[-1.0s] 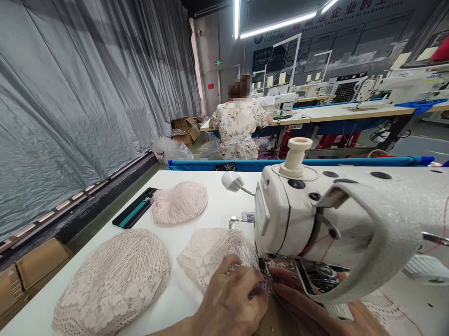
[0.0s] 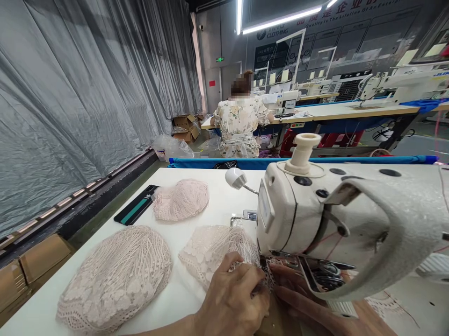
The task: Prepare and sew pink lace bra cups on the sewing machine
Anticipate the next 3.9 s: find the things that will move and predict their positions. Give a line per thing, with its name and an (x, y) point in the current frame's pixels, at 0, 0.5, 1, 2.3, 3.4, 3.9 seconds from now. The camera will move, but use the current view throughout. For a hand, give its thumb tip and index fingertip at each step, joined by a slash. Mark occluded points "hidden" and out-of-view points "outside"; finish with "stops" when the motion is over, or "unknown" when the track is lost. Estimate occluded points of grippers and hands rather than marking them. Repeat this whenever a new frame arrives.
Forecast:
left hand: (266, 289)/(269, 290) (265, 286)/(268, 291) (266, 288)/(269, 290) (284, 310)/(267, 298) (267, 287)/(269, 293) (267, 285)/(268, 292)
right hand: (290, 293)/(269, 288) (290, 299)/(270, 295) (287, 298)/(269, 294) (292, 298)/(267, 284) (291, 305)/(275, 288) (290, 302)/(274, 288)

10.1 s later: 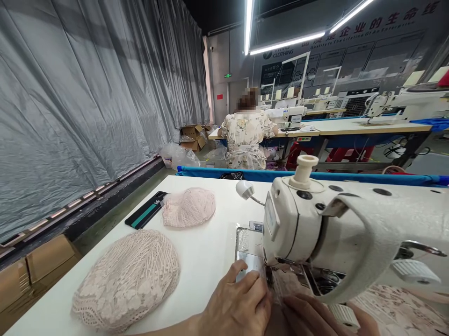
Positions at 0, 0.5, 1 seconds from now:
pink lace bra cup with sheer mesh lining: (286, 294) (288, 321) outside
left hand: (269, 295)/(267, 299) outside outside/(256, 323)

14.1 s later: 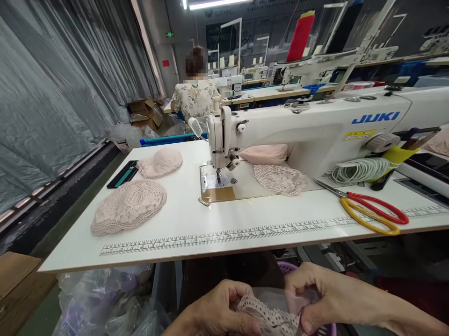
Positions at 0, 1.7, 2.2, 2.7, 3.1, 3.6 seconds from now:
pink lace bra cup with sheer mesh lining: (272, 313) hidden hidden (245, 316) (242, 309) (227, 320)
pink lace cup panel: (281, 179) (277, 170) (270, 218) (254, 318) (246, 307) (226, 312)
right hand: outside/(303, 322) (306, 197)/(285, 190) unknown

